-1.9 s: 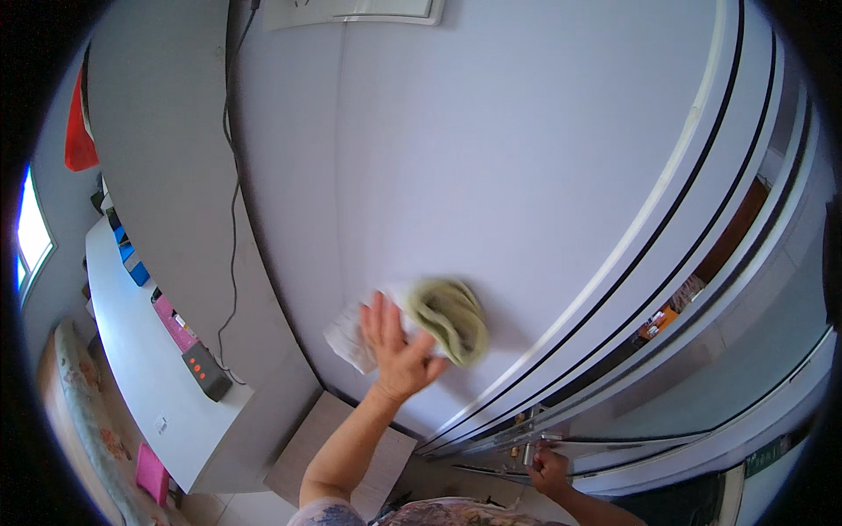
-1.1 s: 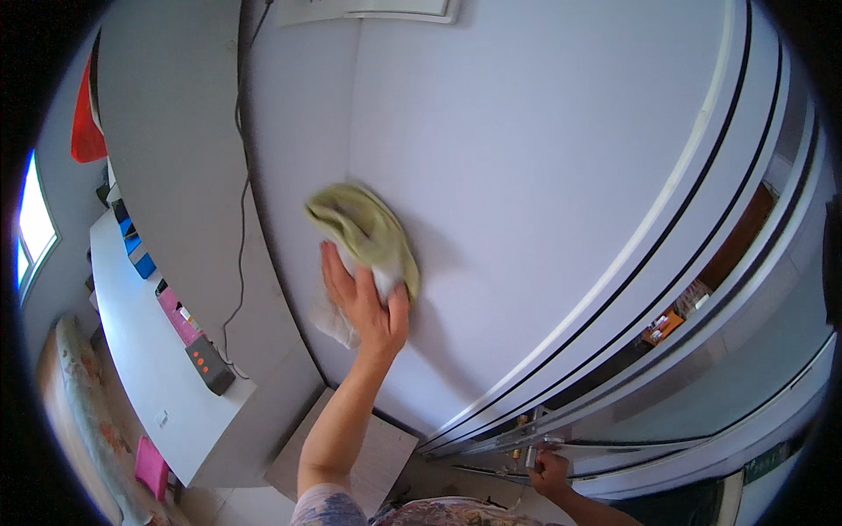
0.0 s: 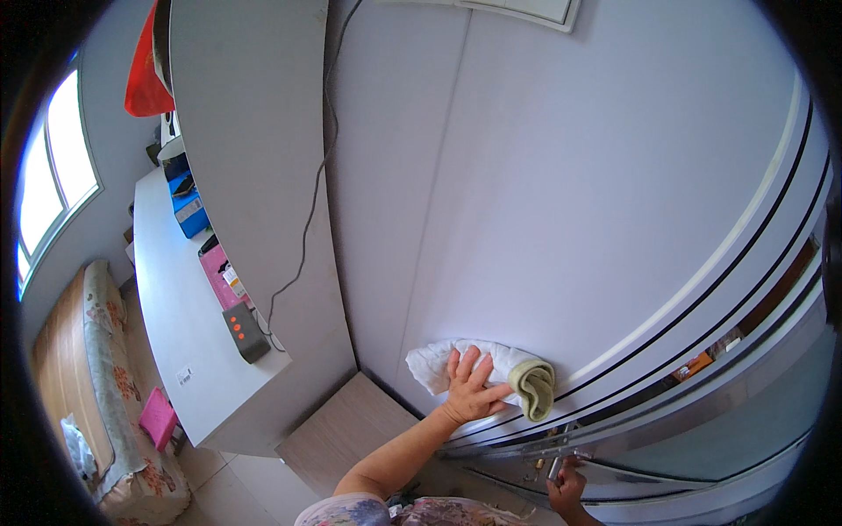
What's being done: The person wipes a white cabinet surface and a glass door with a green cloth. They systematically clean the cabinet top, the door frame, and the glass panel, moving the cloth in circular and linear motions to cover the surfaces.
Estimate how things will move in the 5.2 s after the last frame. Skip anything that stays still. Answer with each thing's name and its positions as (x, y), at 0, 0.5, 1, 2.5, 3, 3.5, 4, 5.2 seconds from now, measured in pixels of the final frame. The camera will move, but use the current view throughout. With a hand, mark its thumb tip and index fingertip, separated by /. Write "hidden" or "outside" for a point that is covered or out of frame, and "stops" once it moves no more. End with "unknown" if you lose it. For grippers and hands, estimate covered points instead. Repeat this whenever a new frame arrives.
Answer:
white and green cloth: (487, 372) (377, 289) (506, 200) outside outside (436, 232) (511, 404) (420, 334)
frosted glass door with metal frame: (724, 431) (717, 425) (724, 408) (770, 347) (763, 374) (772, 401) (747, 398) (747, 404)
left hand: (513, 401)/(510, 381) (408, 306)/(381, 284) (527, 256)/(530, 197) unknown
right hand: (549, 477)/(559, 468) (544, 476)/(552, 468) (542, 470)/(553, 457) (521, 461)/(538, 443) (531, 471)/(543, 458) (554, 483)/(567, 483) (548, 479)/(566, 480) (554, 476)/(567, 477)

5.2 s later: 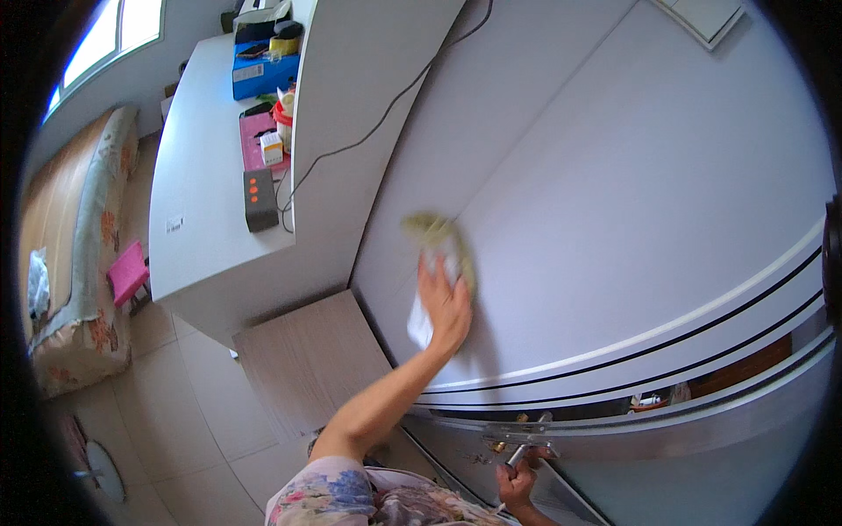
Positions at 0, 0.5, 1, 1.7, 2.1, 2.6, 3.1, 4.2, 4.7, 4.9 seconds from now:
white and green cloth: (439, 267) (404, 191) (404, 373) (363, 403) (267, 377) (360, 354) (314, 419) hidden hidden hidden
frosted glass door with metal frame: (697, 473) (688, 484) (660, 492) (518, 467) (511, 460) (529, 480) (642, 457) (626, 456) (651, 496) (653, 497)
left hand: (460, 282)/(437, 255) (424, 214)/(404, 191) (404, 355)/(392, 356) (370, 416)/(381, 400) (284, 388)/(276, 367) (377, 367)/(383, 349) (315, 437)/(311, 422) unknown
right hand: (499, 466)/(511, 472) (505, 470)/(513, 470) (513, 476)/(522, 482) (517, 481)/(529, 485) (521, 480)/(532, 483) (518, 484)/(528, 488) (496, 469)/(508, 476) (483, 462)/(494, 467) (489, 484)/(502, 487) (496, 484)/(506, 487)

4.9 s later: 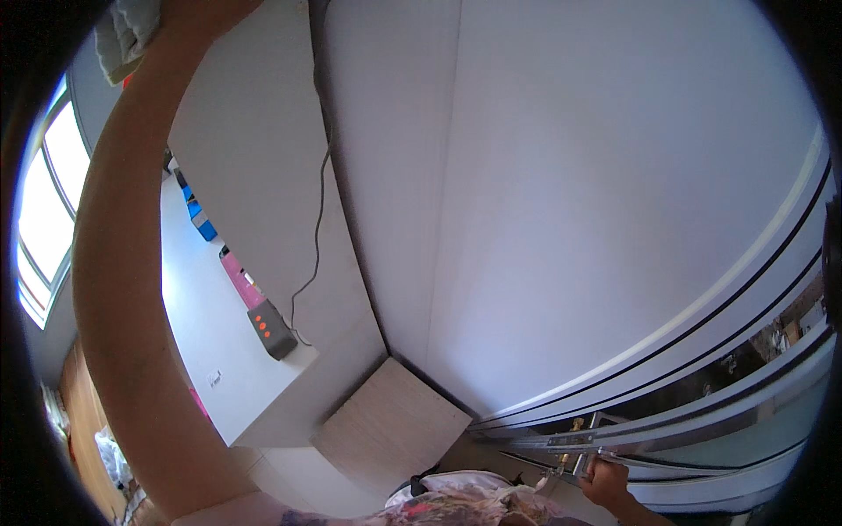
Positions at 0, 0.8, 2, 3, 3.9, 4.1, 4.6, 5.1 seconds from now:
white and green cloth: (128, 36) (188, 183) (225, 419) (239, 370) (367, 439) (416, 451) (471, 381) (482, 380)
frosted glass door with metal frame: (737, 434) (727, 420) (717, 420) (741, 435) (753, 431) (754, 435) (759, 431) (747, 404)
left hand: outside (232, 201)/(248, 175) (240, 424)/(223, 407) (252, 372)/(243, 354) (372, 440)/(364, 431) (409, 434)/(402, 430) (480, 385)/(465, 370) (512, 392)/(486, 370)
right hand: (583, 477)/(593, 476) (572, 465)/(589, 439) (588, 459)/(597, 437) (593, 459)/(599, 460) (589, 464)/(597, 459) (587, 463)/(596, 465) (582, 462)/(599, 442) (565, 466)/(578, 463)

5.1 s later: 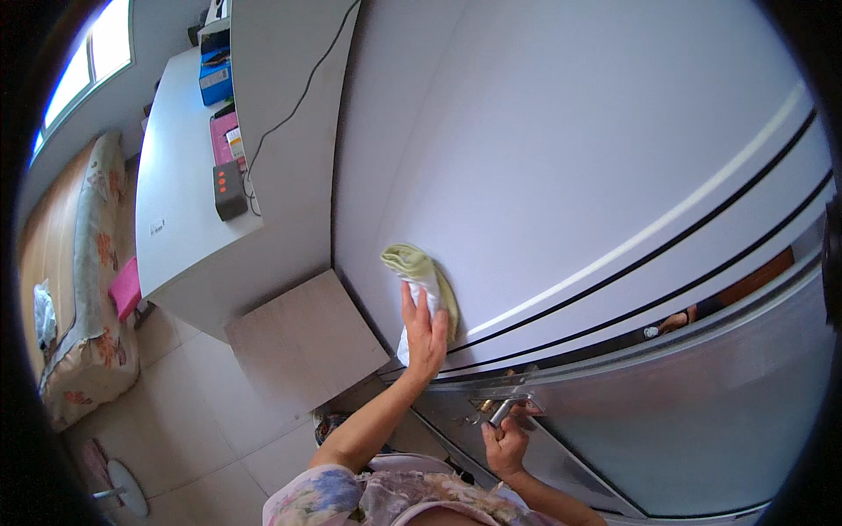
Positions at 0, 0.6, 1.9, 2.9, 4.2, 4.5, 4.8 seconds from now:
white and green cloth: (421, 292) (469, 273) (493, 251) (531, 181) (725, 62) (477, 208) (383, 108)
frosted glass door with metal frame: (691, 421) (715, 422) (721, 432) (712, 434) (741, 427) (728, 430) (723, 436)
left hand: (447, 316)/(428, 283) (484, 304)/(489, 267) (505, 300)/(524, 250) (540, 240)/(556, 185) (767, 156)/(791, 108) (487, 257)/(522, 234) (404, 130)/(384, 91)

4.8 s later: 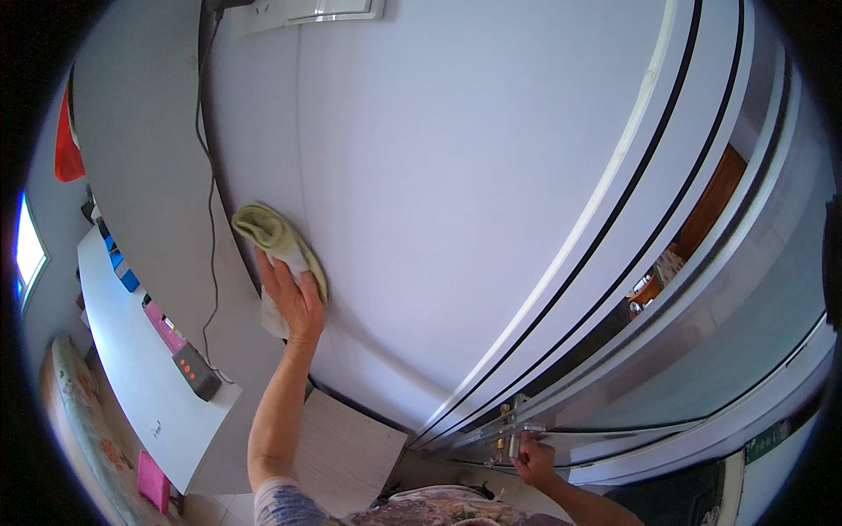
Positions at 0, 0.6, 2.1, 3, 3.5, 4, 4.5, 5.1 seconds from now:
white and green cloth: (282, 263) (302, 290) (369, 357) (380, 338) (342, 492) (346, 497) (359, 339) (418, 379)
frosted glass door with metal frame: (724, 342) (716, 356) (715, 359) (722, 361) (717, 362) (710, 364) (707, 369) (715, 360)
left hand: (308, 274)/(274, 246) (327, 303)/(298, 273) (400, 368)/(369, 349) (398, 360)/(383, 344) outside (336, 524)/outside (413, 358)/(367, 320) (458, 403)/(448, 374)

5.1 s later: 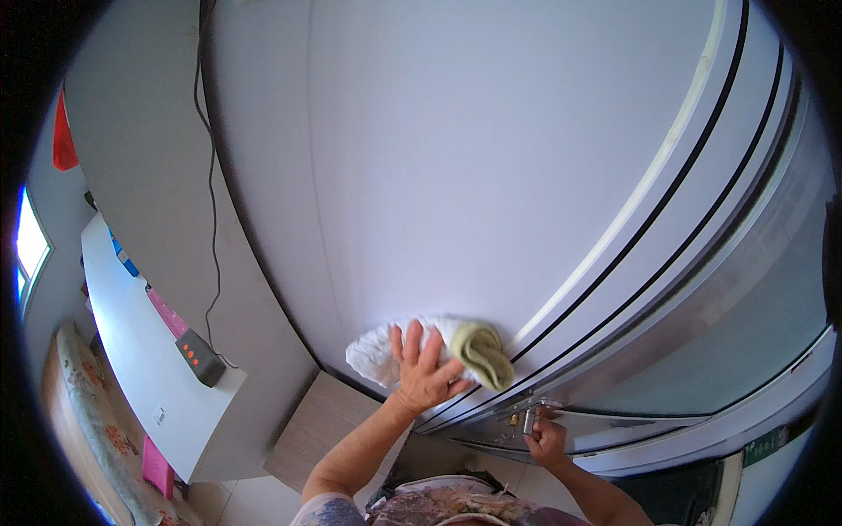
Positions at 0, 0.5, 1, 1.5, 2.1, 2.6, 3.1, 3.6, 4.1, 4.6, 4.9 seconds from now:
white and green cloth: (434, 351) (399, 344) (349, 399) (325, 502) (333, 364) (357, 325) (322, 307) (292, 239) (263, 127) (533, 135) (587, 223)
frosted glass door with metal frame: (724, 342) (725, 338) (709, 351) (702, 365) (705, 366) (708, 367) (705, 366) (705, 351) (703, 345) (713, 327) (716, 345)
left hand: (474, 376)/(465, 346) (434, 360)/(410, 333) (306, 394)/(325, 355) (301, 505)/outside (314, 339)/(331, 310) (331, 305)/(311, 296) (309, 302)/(285, 285) (295, 242)/(242, 236) (280, 113)/(237, 77) (559, 222)/(604, 123) (620, 306)/(655, 240)
right hand: (527, 434)/(533, 432) (526, 433)/(533, 413) (527, 436)/(531, 422) (531, 438)/(540, 408) (529, 436)/(534, 431) (532, 435)/(542, 436) (532, 434)/(542, 405) (529, 433)/(535, 428) (526, 427)/(536, 404) (525, 419)/(529, 414) (526, 426)/(533, 424)

